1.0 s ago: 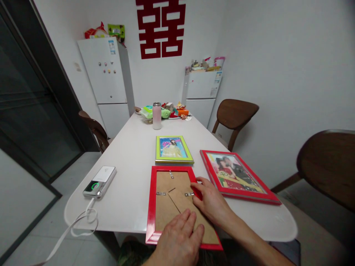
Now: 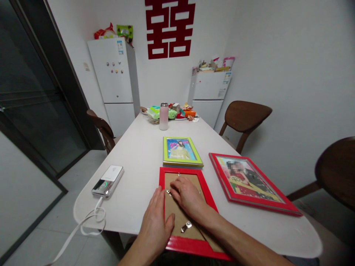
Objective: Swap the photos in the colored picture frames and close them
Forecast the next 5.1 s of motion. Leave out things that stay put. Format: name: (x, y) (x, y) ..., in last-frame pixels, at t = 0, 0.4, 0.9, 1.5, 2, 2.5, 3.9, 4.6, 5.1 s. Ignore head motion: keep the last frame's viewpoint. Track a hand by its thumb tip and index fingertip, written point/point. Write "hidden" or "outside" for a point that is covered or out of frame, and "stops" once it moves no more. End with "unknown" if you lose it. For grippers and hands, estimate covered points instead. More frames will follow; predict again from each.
red picture frame: (187, 208) (190, 209) (190, 206) (195, 205) (192, 205) (203, 207) (193, 206) stops
brown backing board with pointed stand: (187, 207) (189, 206) (192, 204) (179, 197) (143, 199) (135, 202) stops
purple wedding photo with cream insert sheet: hidden hidden hidden (198, 179) (198, 179) (198, 201) (160, 199) (174, 183) (195, 204)
left hand: (168, 214)/(165, 190) (169, 213)/(165, 189) (170, 210)/(167, 188) (162, 191)/(163, 191) (131, 193)/(130, 185) (186, 226)/(176, 190) (143, 210)/(142, 192) (165, 189)/(165, 179) (176, 222)/(172, 195)
right hand: (174, 186)/(173, 189) (181, 180)/(177, 175) (194, 222)/(187, 205) (192, 209)/(185, 190) (212, 198)/(209, 182) (215, 192)/(218, 173) (176, 191)/(175, 181) (192, 181)/(186, 174) (207, 188)/(195, 176)

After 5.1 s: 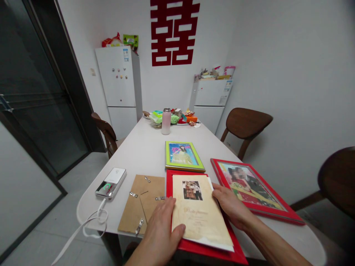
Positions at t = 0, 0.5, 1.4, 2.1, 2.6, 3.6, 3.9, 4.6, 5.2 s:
brown backing board with pointed stand: (144, 203) (144, 203) (140, 205) (199, 204) (203, 203) (202, 202) (200, 204) (201, 199) (206, 205)
purple wedding photo with cream insert sheet: (197, 208) (196, 204) (179, 205) stops
left hand: (179, 226)/(175, 199) (184, 235)/(179, 206) (129, 231)/(135, 206) (189, 235)/(187, 212) (201, 260)/(190, 212) (193, 256)/(187, 227) (192, 257)/(185, 234) (186, 249)/(180, 218) (180, 254)/(179, 245)
right hand: (210, 194)/(197, 181) (206, 189)/(198, 182) (147, 233)/(145, 205) (217, 232)/(203, 210) (213, 198)/(207, 196) (209, 221)/(198, 200) (209, 221)/(198, 202) (214, 210)/(204, 197) (223, 218)/(211, 204)

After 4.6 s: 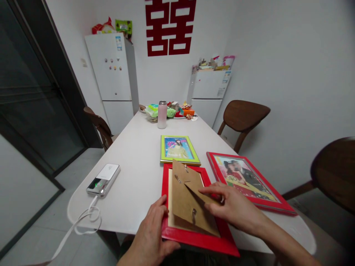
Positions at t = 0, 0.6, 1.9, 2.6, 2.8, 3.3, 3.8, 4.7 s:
red picture frame: (192, 205) (191, 211) (184, 202) (184, 202) (183, 201) (182, 199) (182, 199) (183, 202)
brown backing board with pointed stand: (191, 198) (197, 204) (183, 200) stops
left hand: (178, 245)/(173, 214) (172, 251)/(171, 242) (184, 259)/(178, 229) (184, 256)/(177, 230) (182, 256)/(176, 230) (180, 253)/(175, 229) stops
right hand: (208, 205)/(198, 192) (217, 213)/(204, 199) (200, 196)/(195, 193) (192, 202)/(186, 201) (191, 221)/(181, 222) (184, 223)/(178, 225) (188, 224)/(179, 228) (167, 187)/(167, 192)

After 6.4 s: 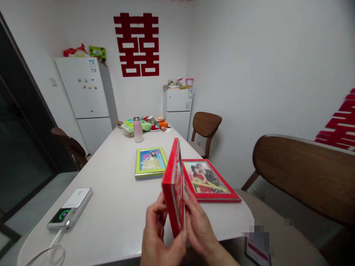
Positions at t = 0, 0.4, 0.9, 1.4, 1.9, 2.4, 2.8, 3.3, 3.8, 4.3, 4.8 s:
red picture frame: (175, 188) (206, 172) (205, 174) stops
lime green picture frame: (151, 161) (151, 161) (151, 161) (152, 162) (149, 179) (156, 216) (155, 217) (157, 216) (155, 215) (155, 215) (158, 213)
blue portrait photo with cream insert sheet: (151, 160) (151, 160) (151, 160) (152, 160) (152, 177) hidden hidden hidden hidden hidden hidden
left hand: (182, 227)/(167, 208) (196, 191)/(190, 178) (188, 187)/(182, 178) (141, 184)/(142, 181) (142, 199)/(137, 191) (180, 253)/(185, 236) (183, 252)/(186, 243) (138, 222)/(137, 203) (135, 223)/(138, 201) (134, 221)/(138, 199) (136, 219)/(140, 196)

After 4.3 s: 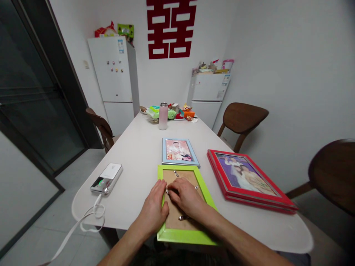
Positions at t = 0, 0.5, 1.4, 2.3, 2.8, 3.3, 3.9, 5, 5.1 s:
lime green picture frame: (185, 201) (189, 200) (189, 202) (186, 200) (189, 200) (194, 200) (191, 201) (187, 201) (187, 201)
tan backing board with stand: (185, 199) (187, 198) (187, 195) (132, 189) (137, 190) (132, 190) stops
blue portrait photo with cream insert sheet: hidden hidden hidden (178, 189) (188, 198) (192, 196) (188, 191) (159, 195) (158, 195)
left hand: (163, 202)/(168, 182) (165, 200)/(170, 180) (171, 195)/(169, 177) (128, 180)/(129, 176) (143, 190)/(142, 177) (181, 209)/(172, 187) (198, 222)/(205, 193) (154, 215)/(153, 192) (162, 224)/(162, 195)
right hand: (173, 191)/(169, 192) (180, 172)/(178, 174) (196, 204)/(190, 189) (185, 219)/(176, 201) (207, 198)/(204, 194) (212, 189)/(211, 171) (202, 183)/(206, 167) (173, 190)/(169, 182) (169, 189)/(164, 184)

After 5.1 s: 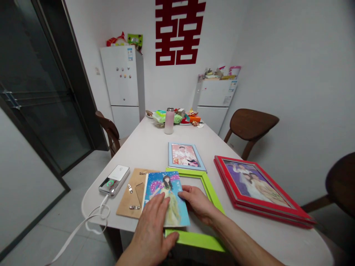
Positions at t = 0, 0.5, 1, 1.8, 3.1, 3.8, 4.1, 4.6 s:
lime green picture frame: (194, 207) (194, 207) (194, 207) (194, 207) (194, 207) (209, 208) (194, 201) (196, 203)
tan backing board with stand: (137, 192) (137, 192) (137, 192) (143, 193) (191, 182) (208, 206) (195, 200) (195, 201)
blue portrait photo with cream insert sheet: (166, 199) (179, 184) (199, 203) (195, 203) (195, 203) hidden hidden hidden
left hand: (169, 229)/(170, 199) (174, 195)/(174, 181) (179, 217)/(173, 193) (134, 227)/(134, 196) (187, 211)/(181, 179) (199, 264)/(193, 209) (188, 249)/(186, 208) (189, 254)/(184, 206)
right hand: (177, 194)/(171, 189) (190, 181)/(183, 177) (207, 189)/(198, 176) (162, 206)/(162, 191) (224, 204)/(212, 183) (230, 222)/(219, 208) (211, 221)/(205, 210) (211, 196)/(207, 198)

